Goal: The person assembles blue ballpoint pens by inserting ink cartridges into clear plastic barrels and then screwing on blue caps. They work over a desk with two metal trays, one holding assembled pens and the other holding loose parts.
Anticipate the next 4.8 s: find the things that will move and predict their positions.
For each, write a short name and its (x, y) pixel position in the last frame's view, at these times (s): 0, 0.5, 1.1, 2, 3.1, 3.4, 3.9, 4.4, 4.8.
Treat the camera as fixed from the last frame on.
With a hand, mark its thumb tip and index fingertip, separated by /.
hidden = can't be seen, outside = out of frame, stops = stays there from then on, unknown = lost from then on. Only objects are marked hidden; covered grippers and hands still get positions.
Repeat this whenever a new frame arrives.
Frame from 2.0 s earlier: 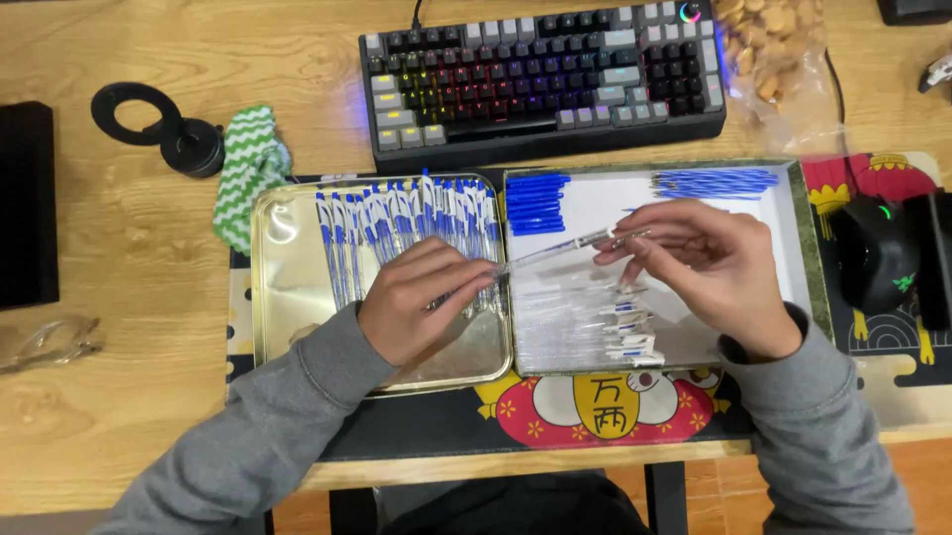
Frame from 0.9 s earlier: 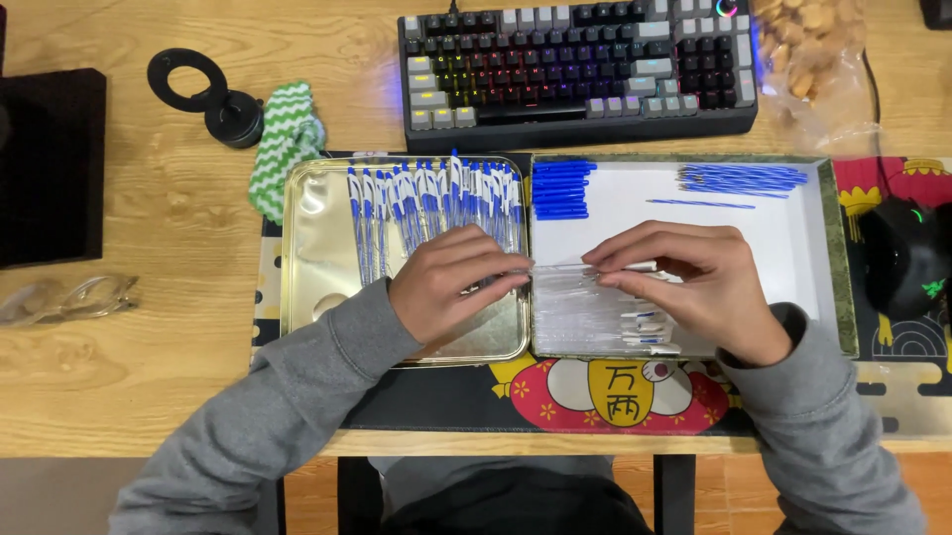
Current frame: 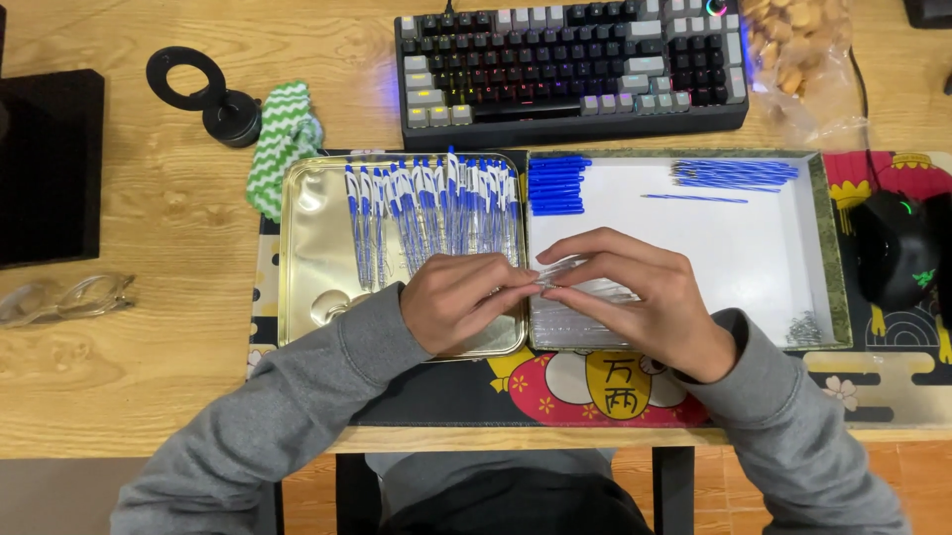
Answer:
clear pen barrel with white clip: (573, 276) (573, 277) (566, 282) (544, 275) (540, 276) (540, 277) (542, 283) (534, 271) (519, 231)
left hand: (528, 294)/(534, 291) (526, 284)/(537, 280) (524, 285)/(534, 281) (528, 285)/(547, 271) (525, 287)/(533, 270) (528, 288)/(533, 271) (531, 295)/(536, 276) (522, 278)/(533, 264) (499, 243)/(515, 222)
right hand: (546, 293)/(551, 286) (549, 287)/(546, 264) (555, 280)/(550, 275) (555, 275)/(552, 268) (729, 311)/(720, 290) (767, 337)/(755, 320) (657, 298)/(663, 273) (551, 278)/(538, 268) (614, 228)/(622, 221)

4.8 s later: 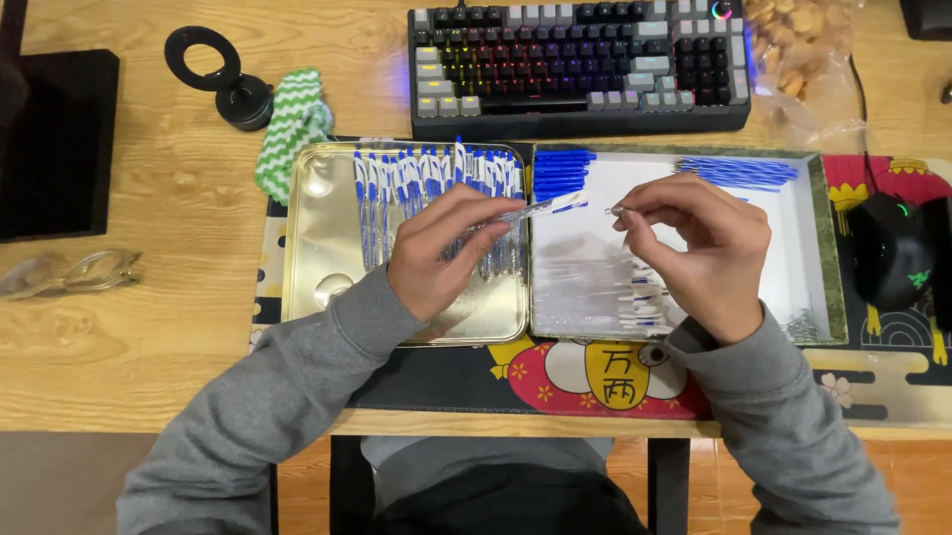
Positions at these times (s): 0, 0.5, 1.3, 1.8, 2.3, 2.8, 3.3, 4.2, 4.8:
clear pen barrel with white clip: (528, 213) (538, 222) (545, 232) stops
thin blue ink cartridge: (698, 195) (698, 195) (698, 195) (698, 195) (695, 194) (694, 218) (696, 222) (661, 236) (659, 241)
left hand: (508, 224)/(525, 203) (511, 233)/(531, 216) (523, 247)/(539, 224) (523, 250)/(534, 232) stops
right hand: (620, 213)/(629, 206) (611, 212)/(614, 206) (596, 231)/(594, 211) (604, 244)/(609, 226) (676, 194)/(675, 185) (673, 216)/(675, 222) (679, 207)/(683, 201) (635, 242)/(632, 228) (633, 247)/(630, 229)

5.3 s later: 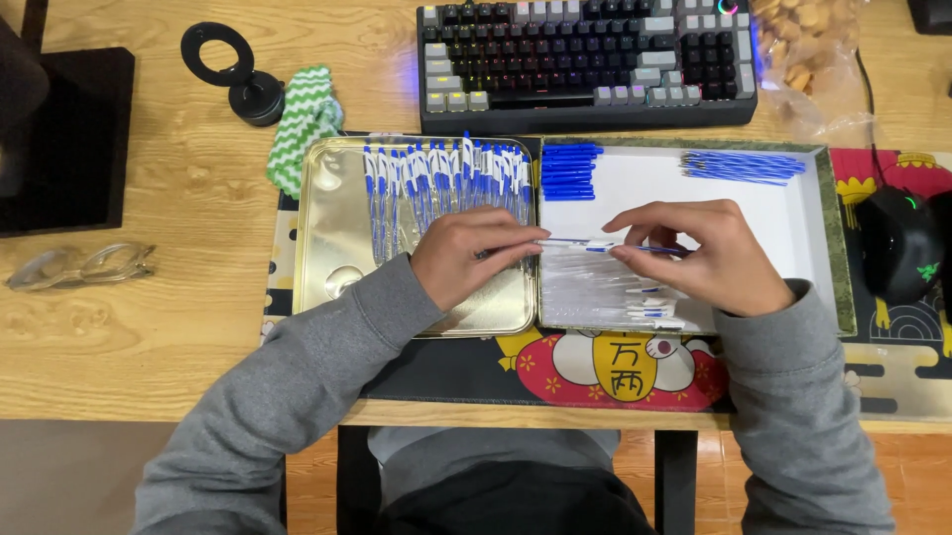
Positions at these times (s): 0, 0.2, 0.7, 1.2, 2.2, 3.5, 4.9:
clear pen barrel with white clip: (553, 242) (554, 245) (557, 251) (559, 253) (557, 217) stops
thin blue ink cartridge: (640, 248) (632, 253) (628, 278) (574, 257) hidden hidden hidden
blue pen cap plunger: hidden hidden hidden hidden hidden (617, 214) (656, 190)
right hand: (618, 256)/(611, 230) (611, 247)/(591, 227) (653, 265)/(589, 282) (663, 291)/(605, 277) (598, 211)/(586, 206) (627, 214)/(620, 204) (667, 191)/(659, 180)

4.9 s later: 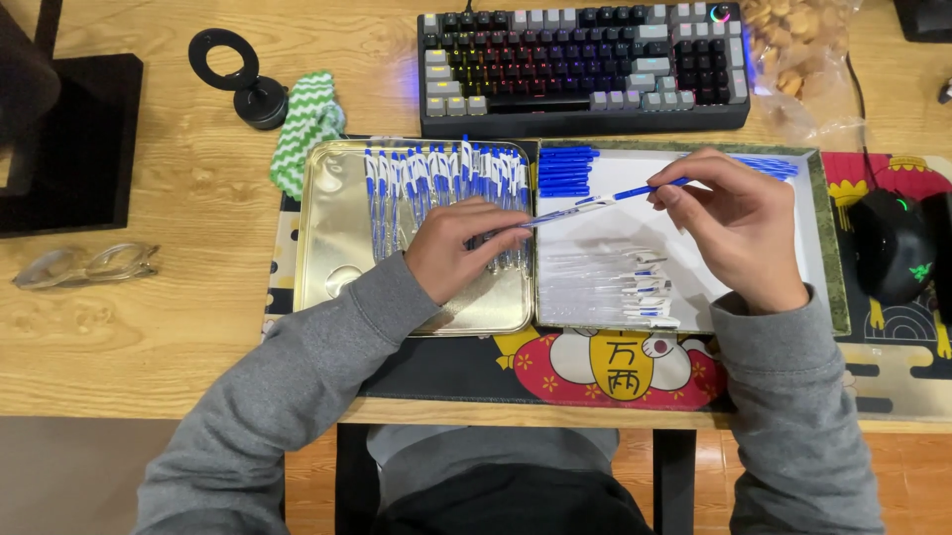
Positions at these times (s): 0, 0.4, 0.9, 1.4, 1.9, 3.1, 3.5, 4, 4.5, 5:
blue pen cap plunger: (649, 189) (645, 202) (640, 196) (637, 206) (636, 209) (634, 205) (636, 200) (635, 207) (630, 204) (622, 209)
right hand: (659, 189)/(651, 179) (651, 202)/(634, 199) (655, 198)/(621, 176) (640, 210)/(612, 207) (662, 204)/(620, 204) (649, 193)/(636, 196) (652, 187)/(638, 194) (650, 203)/(628, 197) (649, 200)/(624, 192) (636, 205)/(611, 201)

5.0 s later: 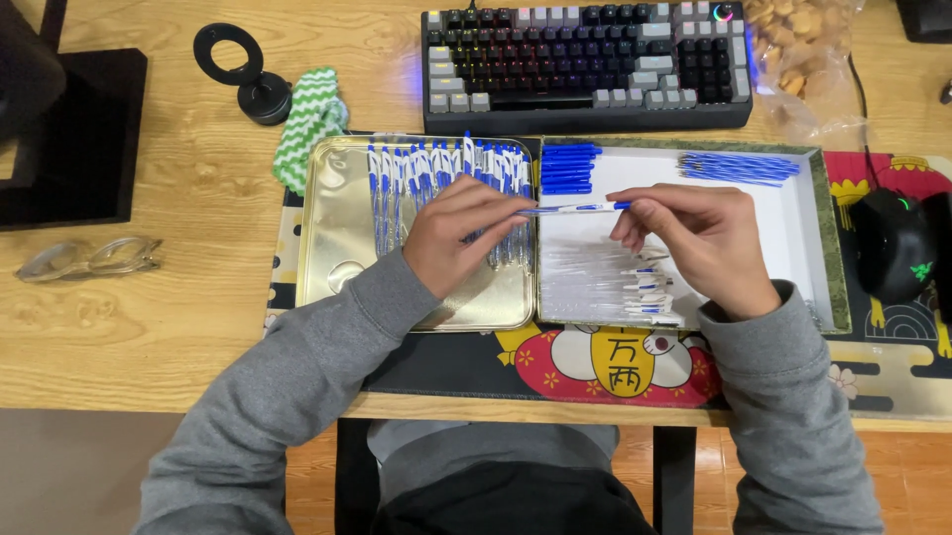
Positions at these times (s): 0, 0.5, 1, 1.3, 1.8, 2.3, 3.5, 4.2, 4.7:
clear pen barrel with white clip: (553, 210) (559, 234) (559, 247) (561, 251) (574, 267) (567, 247) (458, 183) stops
blue pen cap plunger: (625, 205) (628, 247) (617, 264) (626, 269) (640, 276) (636, 245) hidden hidden hidden
left hand: (521, 220)/(532, 204) (530, 236)/(543, 222) (534, 248)/(547, 232) (533, 252)/(546, 237) (542, 275)/(559, 258) (537, 257)/(554, 237) (465, 206)/(447, 145) (467, 194)/(470, 150) (463, 191)/(474, 162)
right hand: (638, 201)/(614, 197) (651, 242)/(586, 231) (621, 273)/(585, 255) (615, 280)/(588, 270) (577, 286)/(557, 271) (576, 282)/(553, 243) (584, 250)/(571, 238) (587, 259)/(579, 244) (599, 250)/(593, 233)

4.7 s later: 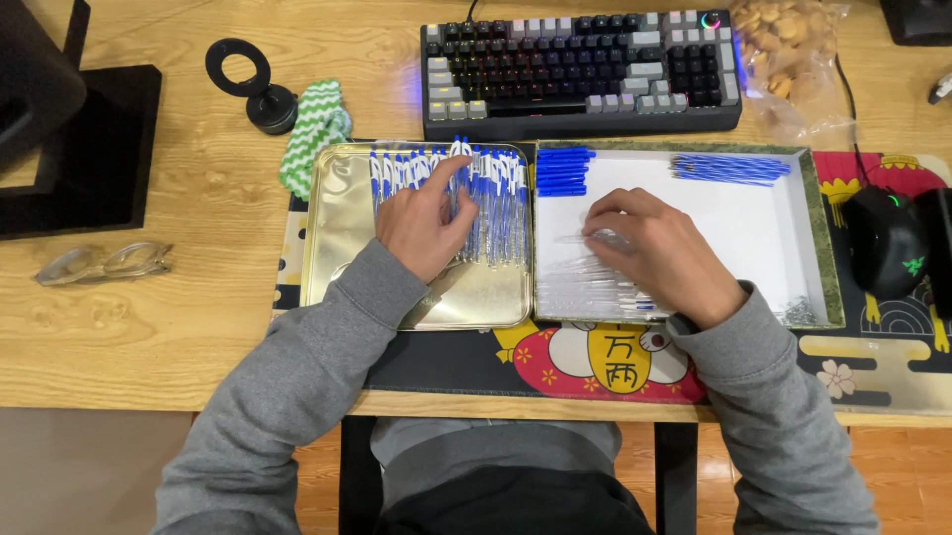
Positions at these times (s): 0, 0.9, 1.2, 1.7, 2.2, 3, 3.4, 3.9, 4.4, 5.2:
clear pen barrel with white clip: (592, 239) (569, 243) (568, 245) (575, 231) (575, 234) (575, 237) (572, 242) (572, 244) (572, 232) (568, 197)
small metal spring: hidden hidden hidden hidden hidden hidden hidden hidden (721, 232) (641, 192)
left hand: (460, 192)/(470, 164) (523, 246)/(538, 212) (524, 246)/(535, 226) (519, 233)/(529, 224) (520, 236)/(531, 219) (517, 236)/(530, 225) (519, 242)/(532, 229) (518, 241)/(533, 228) (515, 236)/(528, 217) (502, 210)/(509, 194)
right hand: (592, 247)/(587, 232) (562, 247)/(549, 236) (561, 251)/(548, 243) (589, 243)/(574, 227) (692, 273)/(689, 257) (774, 317)/(768, 297) (781, 308)/(782, 311) (783, 301)/(791, 303) (724, 229)/(730, 218) (662, 193)/(662, 185)

